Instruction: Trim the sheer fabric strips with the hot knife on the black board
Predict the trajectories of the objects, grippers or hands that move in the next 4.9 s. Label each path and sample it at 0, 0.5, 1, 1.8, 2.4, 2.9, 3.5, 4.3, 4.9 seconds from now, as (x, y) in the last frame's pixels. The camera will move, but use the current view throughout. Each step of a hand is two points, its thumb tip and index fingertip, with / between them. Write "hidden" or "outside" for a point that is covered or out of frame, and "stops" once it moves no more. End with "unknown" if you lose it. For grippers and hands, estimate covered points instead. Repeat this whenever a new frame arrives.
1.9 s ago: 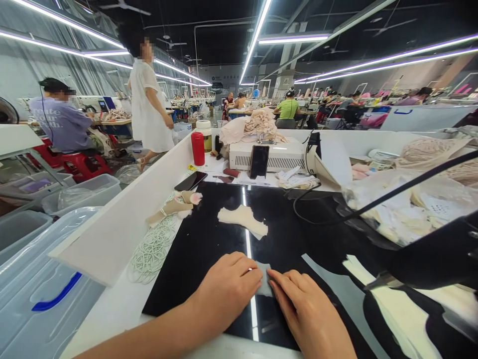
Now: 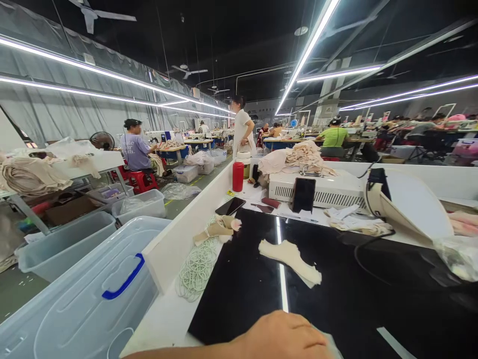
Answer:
black corded hot knife: hidden hidden outside (468, 302) (443, 298) (415, 287) outside outside outside

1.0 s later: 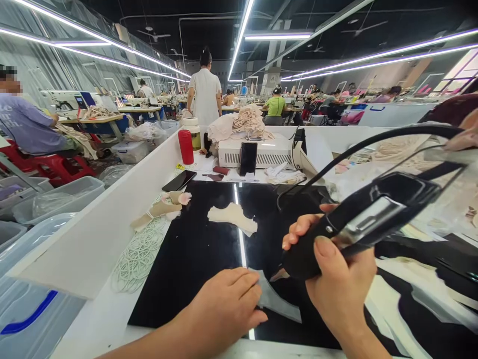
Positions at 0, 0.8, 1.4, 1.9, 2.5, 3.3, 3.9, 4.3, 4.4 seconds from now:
black corded hot knife: (357, 221) (334, 216) (323, 218) (309, 216) (353, 213) (392, 252) (371, 255) (388, 252) (386, 251)
left hand: (273, 318)/(260, 295) (272, 321)/(260, 292) (273, 319)/(260, 292) (274, 318)/(261, 291) (272, 318)/(262, 294) (265, 313)/(263, 297) (284, 322)/(278, 303) (285, 327)/(283, 313) (284, 327)/(282, 315)
right hand: (311, 228)/(323, 212) (290, 221)/(307, 210) (282, 223)/(297, 209) (273, 219)/(290, 208) (303, 225)/(321, 208) (350, 262)/(364, 238) (335, 262)/(347, 243) (348, 261)/(360, 249) (349, 260)/(361, 252)

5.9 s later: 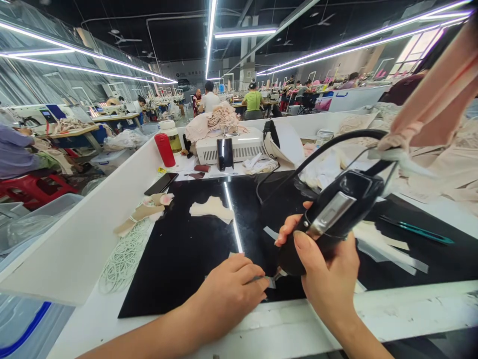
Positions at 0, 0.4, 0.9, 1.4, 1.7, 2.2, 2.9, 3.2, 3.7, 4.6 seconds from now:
sheer grey fabric strip: (265, 280) (265, 280) (265, 280) (265, 280) (265, 280) (265, 280) (242, 272) (229, 283) stops
black corded hot knife: (332, 217) (337, 219) (336, 219) (340, 218) (343, 218) (354, 224) (320, 212) (272, 212) (251, 217) (253, 225)
left hand: (267, 292)/(268, 286) (267, 295)/(269, 289) (270, 296)/(274, 290) (267, 294)/(272, 289) (267, 293)/(273, 291) (265, 293)/(274, 292) (221, 293)/(226, 271) (218, 296)/(217, 286) (201, 279)/(212, 276) (201, 285)/(217, 291)
right hand: (290, 227)/(305, 219) (296, 228)/(310, 217) (295, 229)/(310, 221) (297, 227)/(312, 212) (299, 229)/(315, 212) (304, 233)/(318, 216) (275, 228)/(287, 210) (233, 227)/(249, 210) (217, 234)/(232, 217) (223, 237)/(238, 217)

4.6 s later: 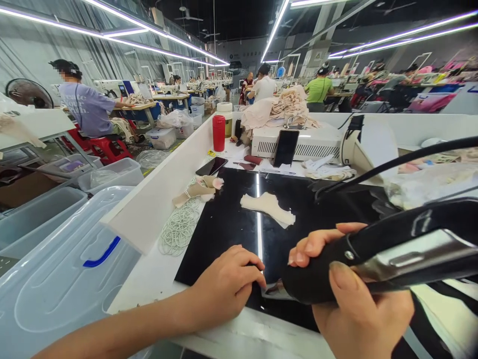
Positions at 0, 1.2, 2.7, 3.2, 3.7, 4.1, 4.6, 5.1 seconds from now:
sheer grey fabric strip: (279, 292) (301, 289) (298, 292) (298, 292) (295, 281) (273, 263) (277, 271) (278, 272)
black corded hot knife: (396, 254) (416, 238) (425, 264) (424, 255) (470, 257) outside (436, 234) (418, 236)
left hand: (247, 278)/(264, 291) (283, 326)/(299, 273) (280, 328)/(291, 283) (281, 328)/(295, 284) (272, 306)/(276, 286) (251, 235)/(257, 239) (280, 319)/(291, 270) (283, 319)/(300, 274)
right hand: (329, 251)/(345, 231) (349, 229)/(384, 218) (361, 239)/(403, 228) (351, 242)/(383, 229) (386, 241)/(428, 228) (386, 238)/(427, 231) (353, 227)/(387, 228) (351, 229)/(387, 220)

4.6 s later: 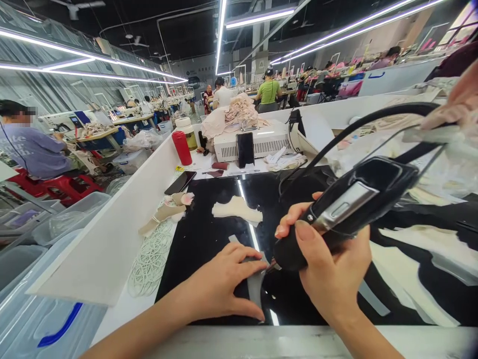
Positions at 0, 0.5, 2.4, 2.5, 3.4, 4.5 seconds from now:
sheer grey fabric strip: (255, 276) (256, 277) (264, 266) (264, 266) (267, 269) (267, 274)
black corded hot knife: (345, 209) (336, 213) hidden hidden (342, 215) (347, 230)
left hand: (268, 328)/(271, 269) (271, 326)/(278, 271) (269, 315)/(269, 292) (269, 307)/(270, 292) (251, 282)/(265, 287) (257, 320)/(271, 288)

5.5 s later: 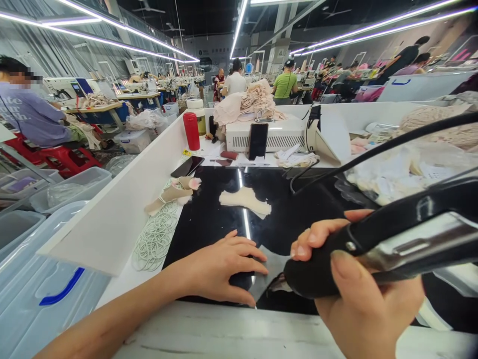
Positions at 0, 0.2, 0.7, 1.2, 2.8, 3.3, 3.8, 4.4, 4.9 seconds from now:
sheer grey fabric strip: (270, 267) (270, 267) (270, 267) (270, 267) hidden hidden (252, 237) (244, 199) (244, 199)
black corded hot knife: (400, 244) (438, 232) (426, 234) (454, 237) hidden hidden hidden (414, 217) (414, 217)
left hand: (258, 308)/(270, 281) (269, 310)/(274, 284) (272, 318)/(281, 289) (270, 317)/(280, 289) unknown
right hand: (329, 240)/(352, 222) (362, 219)/(406, 211) (354, 231)/(387, 219) (370, 226)/(407, 218) unknown

